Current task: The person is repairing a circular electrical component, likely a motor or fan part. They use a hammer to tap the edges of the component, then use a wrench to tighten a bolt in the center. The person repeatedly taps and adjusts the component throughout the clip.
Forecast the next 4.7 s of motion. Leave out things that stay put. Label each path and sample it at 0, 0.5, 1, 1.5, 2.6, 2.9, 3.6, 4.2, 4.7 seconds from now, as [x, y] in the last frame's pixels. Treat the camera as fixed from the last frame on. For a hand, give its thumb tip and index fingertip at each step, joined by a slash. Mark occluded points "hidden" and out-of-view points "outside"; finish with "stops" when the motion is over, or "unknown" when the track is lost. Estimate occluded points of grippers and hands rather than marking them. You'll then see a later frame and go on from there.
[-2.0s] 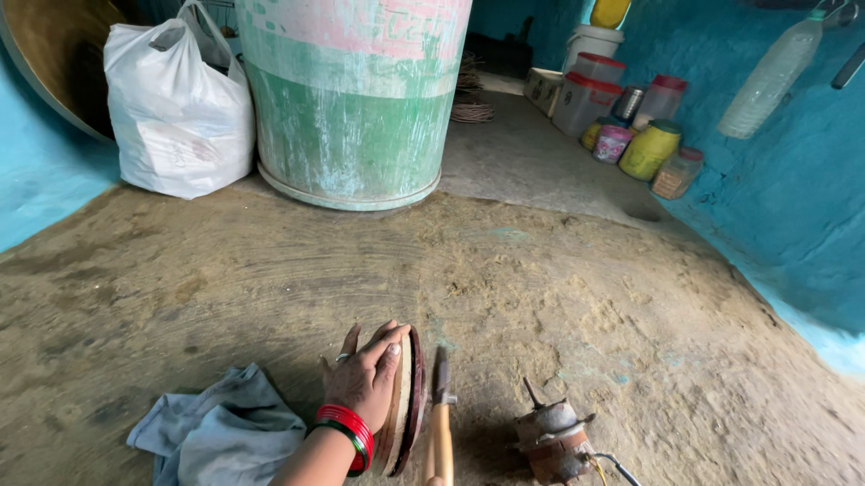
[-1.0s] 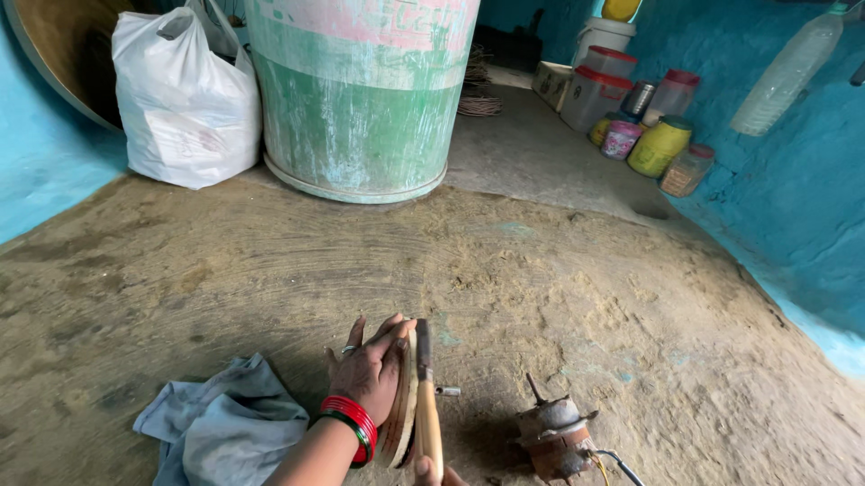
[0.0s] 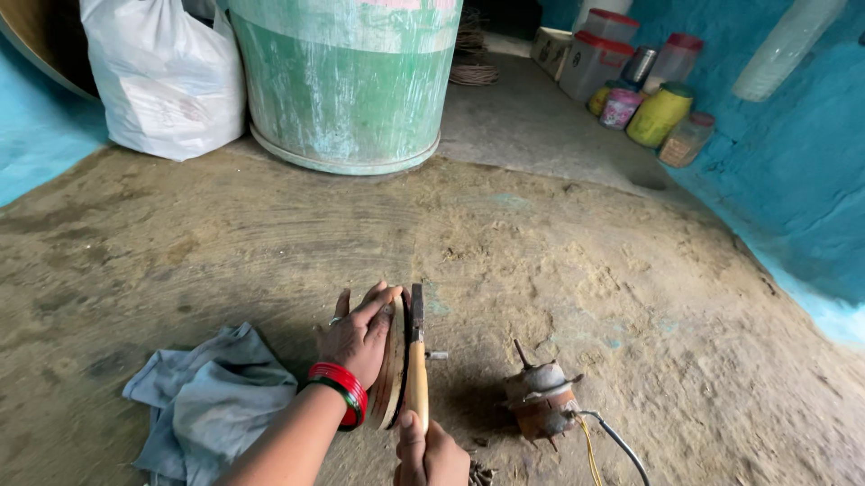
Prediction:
round maroon and cream fan motor housing: [388, 359] [385, 362] [392, 355] [394, 357] [393, 350] [394, 348] [384, 358] [372, 368] [308, 364]
pliers with tan handles: [416, 356] [421, 351] [443, 326] [455, 374] hidden hidden [391, 387] stops
left hand: [389, 306]/[399, 284] [390, 303]/[396, 286] [387, 301]/[395, 284] [397, 311]/[396, 289] [413, 330]/[403, 281] [412, 330]/[408, 291] [404, 337]/[402, 296] [363, 350]/[379, 314] [270, 346]/[268, 331]
right hand: [412, 405]/[407, 432] [418, 398]/[412, 424] [424, 400]/[419, 421] [441, 408]/[446, 439] [417, 348]/[426, 330] [418, 347]/[428, 336] [408, 361]/[416, 362] [412, 397]/[403, 380] [368, 352]/[373, 346]

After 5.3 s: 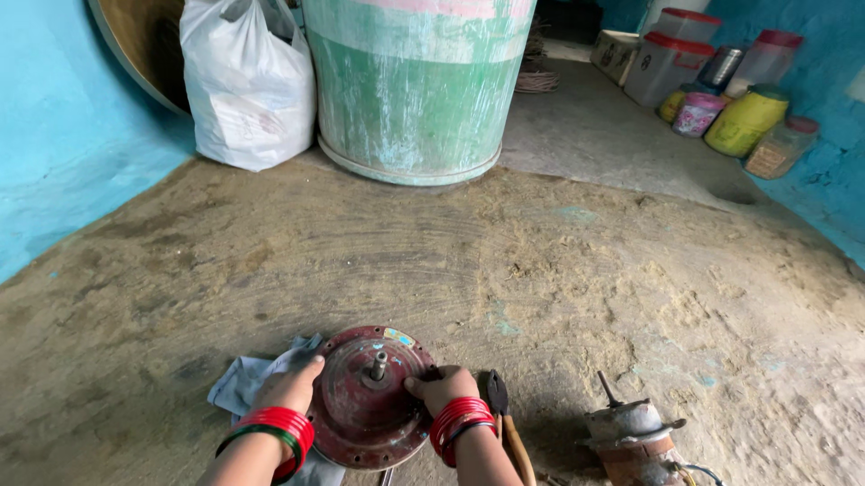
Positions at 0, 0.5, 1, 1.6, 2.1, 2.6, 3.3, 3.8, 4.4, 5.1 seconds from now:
round maroon and cream fan motor housing: [373, 396] [383, 402] [457, 400] [448, 410] [449, 434] [450, 433] [461, 440] [444, 433] [450, 446] [456, 436]
left hand: [317, 354]/[306, 376] [321, 338]/[314, 377] [375, 351]/[385, 376] [358, 365]/[375, 387] [364, 398]/[362, 427] [364, 409]/[365, 421] [385, 423]/[379, 417] [403, 384]/[415, 391] [454, 408]/[456, 377] [455, 399]/[448, 369]
right hand: [406, 384]/[425, 382] [418, 397]/[436, 388] [486, 428]/[534, 390] [485, 450]/[533, 404] [524, 447]/[535, 443] [534, 436]/[535, 435] [557, 433]/[548, 433] [526, 401]/[520, 407] [509, 378]/[506, 386] [501, 360]/[494, 364]

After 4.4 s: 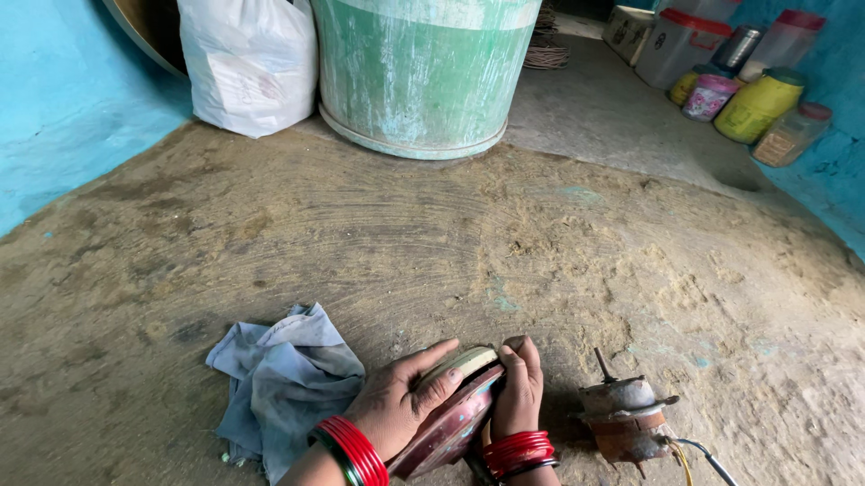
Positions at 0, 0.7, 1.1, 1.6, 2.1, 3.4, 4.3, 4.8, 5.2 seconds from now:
round maroon and cream fan motor housing: [449, 412] [454, 402] [453, 399] [458, 392] [464, 372] [467, 364] [470, 361] stops
left hand: [456, 374]/[457, 346] [456, 366]/[449, 338] [459, 354]/[445, 318] [465, 324]/[476, 314] [474, 309]/[482, 305] [491, 295]/[491, 295] [477, 330]/[473, 301] [483, 304]/[479, 284] [484, 305]/[484, 285]
right hand: [508, 349]/[505, 357] [501, 332]/[493, 336] [478, 369]/[482, 344] [487, 320]/[483, 324] [493, 338]/[488, 319] [495, 330]/[507, 310] [498, 331]/[503, 305] [499, 312]/[508, 294] [501, 311]/[508, 296]

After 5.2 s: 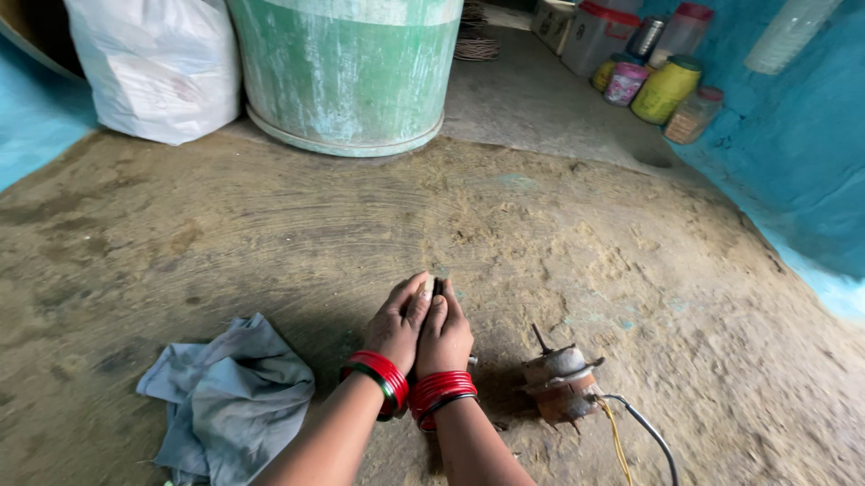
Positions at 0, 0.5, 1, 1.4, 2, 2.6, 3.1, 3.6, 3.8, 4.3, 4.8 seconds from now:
round maroon and cream fan motor housing: [422, 340] [446, 349] [444, 330] [422, 336] [420, 321] [416, 326] [420, 322] [413, 325] [420, 318] [419, 322] [414, 328]
left hand: [425, 290]/[425, 271] [469, 392]/[471, 350] [452, 306]/[442, 277] [433, 278]/[433, 263] [419, 287]/[419, 262] [432, 260]/[433, 255] [417, 283]/[417, 261] [426, 254]/[427, 253] [414, 279]/[415, 258] [430, 256]/[427, 250] [431, 252]/[429, 256]
right hand: [443, 294]/[450, 280] [515, 329]/[496, 320] [476, 300]/[471, 286] [447, 284]/[444, 271] [442, 267]/[439, 261] [445, 271]/[446, 263] [436, 260]/[431, 260] [441, 272]/[443, 262] [437, 264]/[436, 251] [444, 264]/[448, 252] [442, 267]/[446, 256]

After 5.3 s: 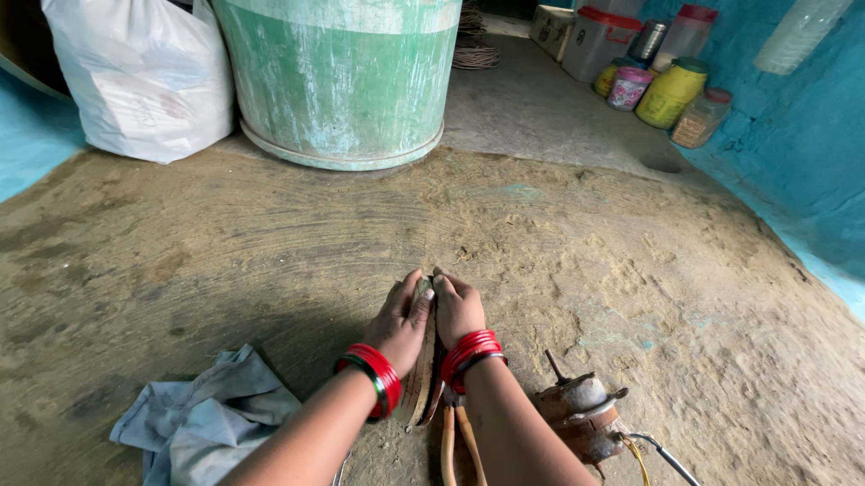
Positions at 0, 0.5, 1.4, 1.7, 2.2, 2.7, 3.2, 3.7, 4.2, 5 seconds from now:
round maroon and cream fan motor housing: [424, 354] [440, 377] [445, 363] [464, 375] [469, 367] [468, 381] [462, 387] [469, 389] stops
left hand: [427, 292]/[417, 270] [467, 280]/[460, 288] [444, 295]/[437, 265] [474, 445]/[485, 376] [509, 408]/[504, 355] [425, 380]/[407, 355] [354, 428]/[358, 411] [331, 407]/[333, 391] [328, 400]/[330, 388] [326, 400]/[330, 386]
right hand: [439, 277]/[435, 270] [484, 323]/[479, 300] [496, 321]/[488, 302] [533, 354]/[517, 332] [537, 360]/[525, 334] [525, 370]/[529, 346] outside/[461, 455] [468, 436]/[531, 379] outside/[449, 463] [470, 443]/[525, 383]

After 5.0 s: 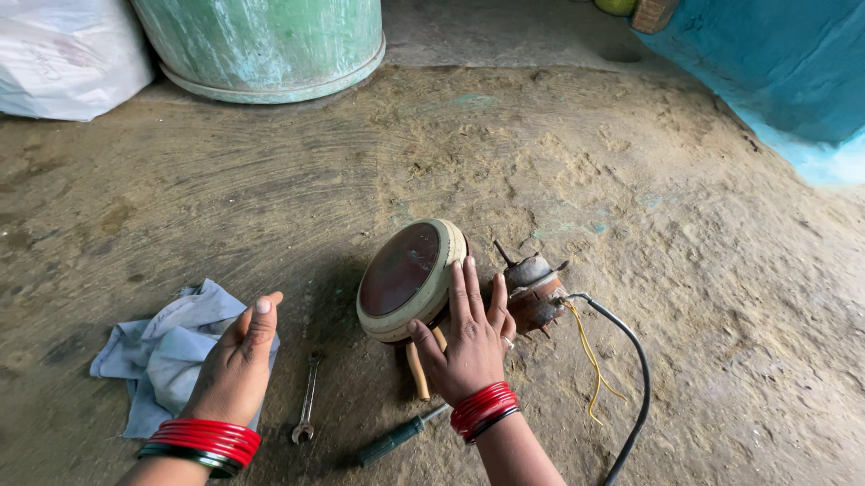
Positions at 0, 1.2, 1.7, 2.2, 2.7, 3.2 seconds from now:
left hand: [264, 304]/[277, 298] [278, 311]/[287, 309] [280, 313]/[287, 313] [284, 314]/[290, 318] [283, 313]/[287, 328] [292, 318]/[295, 316]
right hand: [415, 324]/[461, 264] [392, 353]/[427, 300] [415, 322]/[454, 265] [406, 336]/[441, 284] [425, 337]/[450, 293] [433, 326]/[476, 269]

